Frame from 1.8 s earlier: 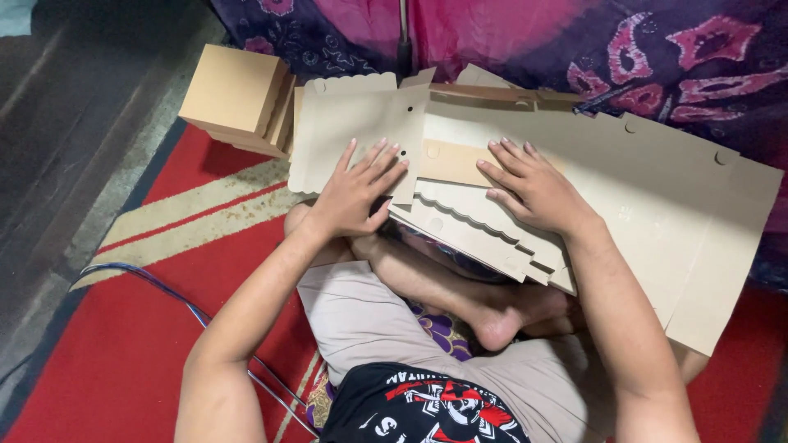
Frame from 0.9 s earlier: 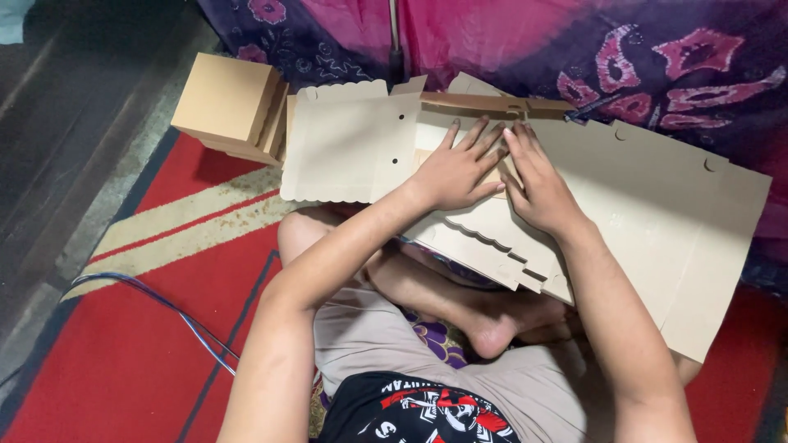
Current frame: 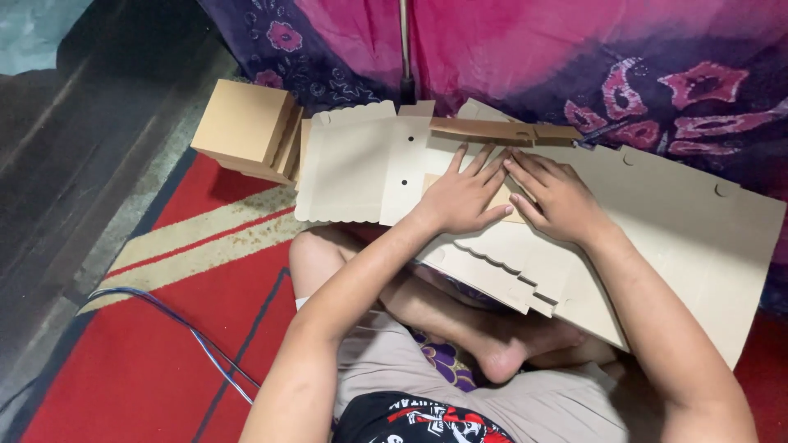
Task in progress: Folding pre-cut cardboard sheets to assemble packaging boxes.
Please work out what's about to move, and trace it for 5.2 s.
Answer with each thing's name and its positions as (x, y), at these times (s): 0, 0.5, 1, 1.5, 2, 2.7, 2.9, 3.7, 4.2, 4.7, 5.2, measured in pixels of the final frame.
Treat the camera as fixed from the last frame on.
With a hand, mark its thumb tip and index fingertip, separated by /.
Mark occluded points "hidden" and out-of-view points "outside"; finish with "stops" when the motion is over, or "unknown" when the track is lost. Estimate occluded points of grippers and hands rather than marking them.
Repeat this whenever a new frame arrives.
left hand: (512, 209)/(508, 167) (517, 205)/(509, 158) (516, 206)/(511, 159) (517, 208)/(512, 163) (518, 206)/(512, 163) (517, 202)/(513, 163) (516, 203)/(512, 163) (517, 202)/(513, 162) (513, 208)/(512, 170) (473, 232)/(475, 197) (493, 249)/(454, 203)

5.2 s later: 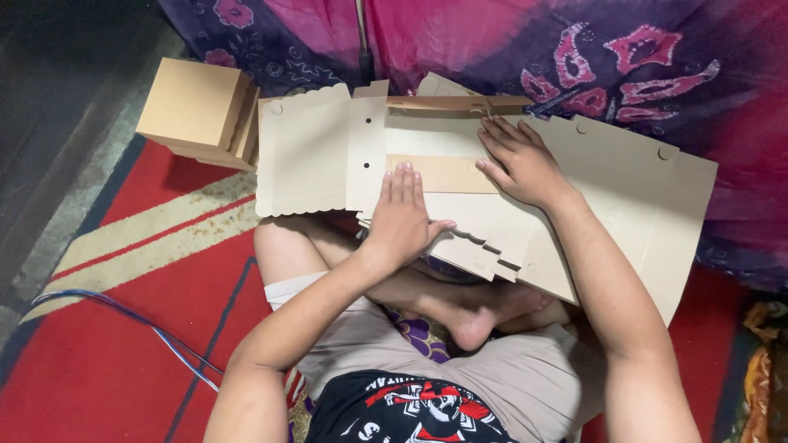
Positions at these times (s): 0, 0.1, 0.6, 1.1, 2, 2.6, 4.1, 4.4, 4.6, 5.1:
pre-cut cardboard box blank with scalloped lid and brown flaps: (394, 145) (393, 144) (395, 147) (392, 146) (394, 146) (409, 155) (454, 172) (456, 180) (460, 182) (483, 175)
left hand: (457, 221)/(417, 178) (476, 231)/(441, 184) (528, 241)/(497, 190) (483, 218)/(458, 191) (421, 202)/(407, 192) (445, 231)/(424, 204) (433, 260)/(435, 221) (440, 248)/(442, 240) (443, 245)/(447, 237) (469, 234)/(469, 234)
right hand: (477, 163)/(478, 136) (477, 164)/(477, 135) (480, 163)/(478, 135) (478, 163)/(478, 135) (480, 163)/(479, 136) (496, 149)/(493, 143) (520, 142)/(507, 131) (535, 138)/(517, 130) (544, 141)/(527, 129) (582, 125)/(559, 118)

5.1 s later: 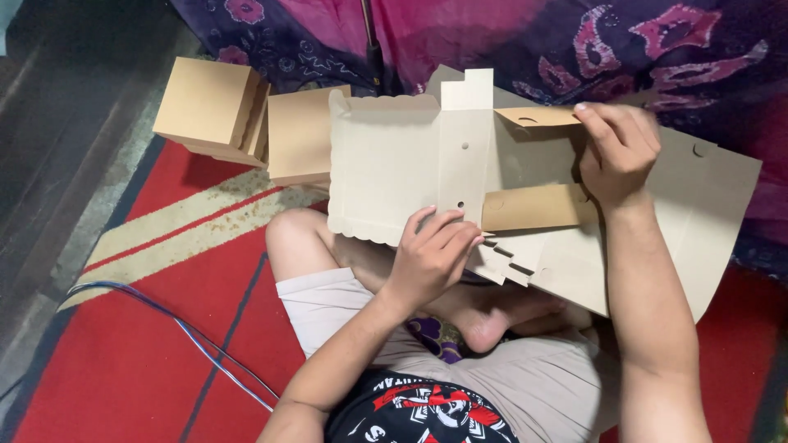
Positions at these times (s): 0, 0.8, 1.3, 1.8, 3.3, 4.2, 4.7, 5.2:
pre-cut cardboard box blank with scalloped lid and brown flaps: (492, 172) (470, 182) (469, 181) (467, 181) (467, 161) (479, 158) (502, 167) (497, 170)
left hand: (476, 235)/(476, 235) (437, 261)/(445, 239) (443, 225)/(438, 199) (455, 239)/(445, 222) (437, 207)/(441, 199) (446, 207)/(444, 201) (477, 217)/(478, 208) (473, 146)/(475, 116)
right hand: (603, 117)/(577, 110) (522, 155)/(522, 151) (524, 152)/(520, 147) (506, 159)/(502, 151) (530, 143)/(519, 139) (568, 118)/(559, 117) (554, 129)/(578, 144) (500, 145)/(502, 128)

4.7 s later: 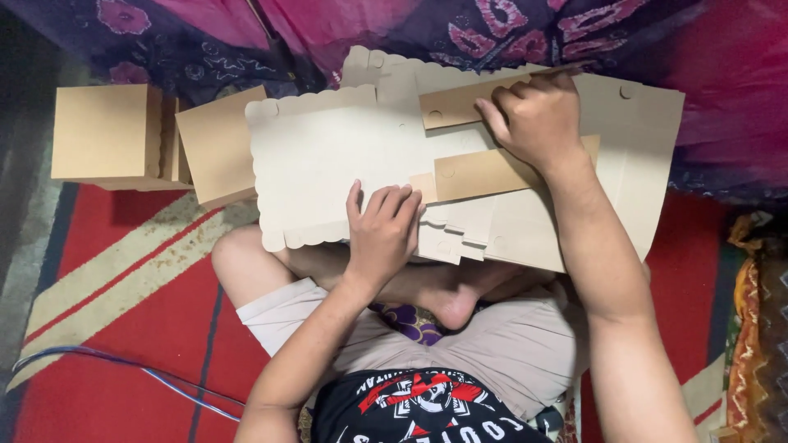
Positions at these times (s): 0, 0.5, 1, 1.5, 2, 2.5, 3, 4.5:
left hand: (419, 205)/(418, 195) (402, 130)/(397, 99) (393, 111)/(376, 81) (403, 122)/(391, 118) (391, 111)/(389, 109) (395, 93)/(376, 100) (398, 98)/(377, 101) (387, 103)/(382, 107)
right hand: (478, 98)/(505, 109) (429, 125)/(428, 106) (435, 124)/(433, 114) (446, 109)/(431, 100) (418, 103)/(405, 101) (414, 104)/(410, 99) (408, 96)/(430, 106) (419, 96)/(426, 104)

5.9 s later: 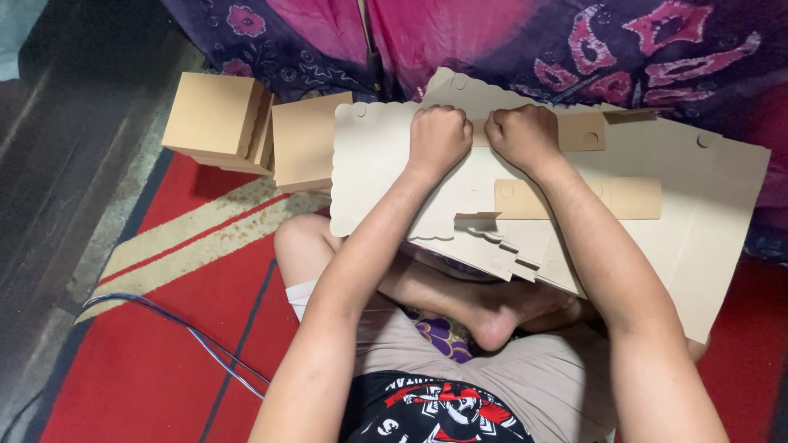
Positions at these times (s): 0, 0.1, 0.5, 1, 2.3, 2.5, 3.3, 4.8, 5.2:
left hand: (462, 121)/(458, 129) (461, 123)/(457, 129) (471, 117)/(461, 128) (464, 120)/(460, 129) (472, 116)/(465, 123) (472, 117)/(465, 120) (486, 127)/(484, 125) (496, 121)/(496, 123) (481, 112)/(482, 119)
right hand: (495, 118)/(498, 125) (497, 119)/(498, 125) (496, 119)/(499, 126) (525, 111)/(532, 119) (487, 132)/(492, 130) (491, 133)/(495, 132) (497, 138)/(495, 134) (518, 227)/(517, 207) (526, 223)/(525, 203)

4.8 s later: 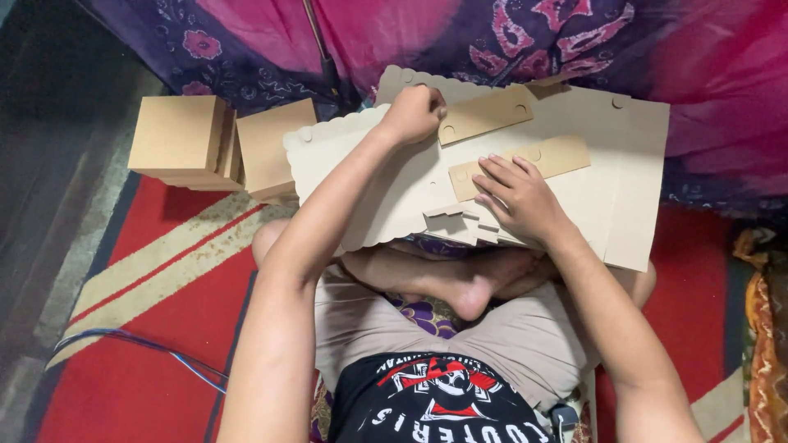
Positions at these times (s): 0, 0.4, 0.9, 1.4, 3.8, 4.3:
pre-cut cardboard box blank with scalloped lid and brown flaps: (448, 159) (449, 155) (429, 166) (412, 198) (422, 199) (422, 204)
left hand: (444, 109)/(444, 110) (426, 93)/(427, 99) (354, 119)/(356, 130) (367, 192)/(359, 197) unknown
right hand: (476, 197)/(471, 179) (481, 191)/(476, 171) (526, 162)/(536, 104) (460, 179)/(450, 156) (491, 184)/(456, 160) (491, 187)/(457, 163)

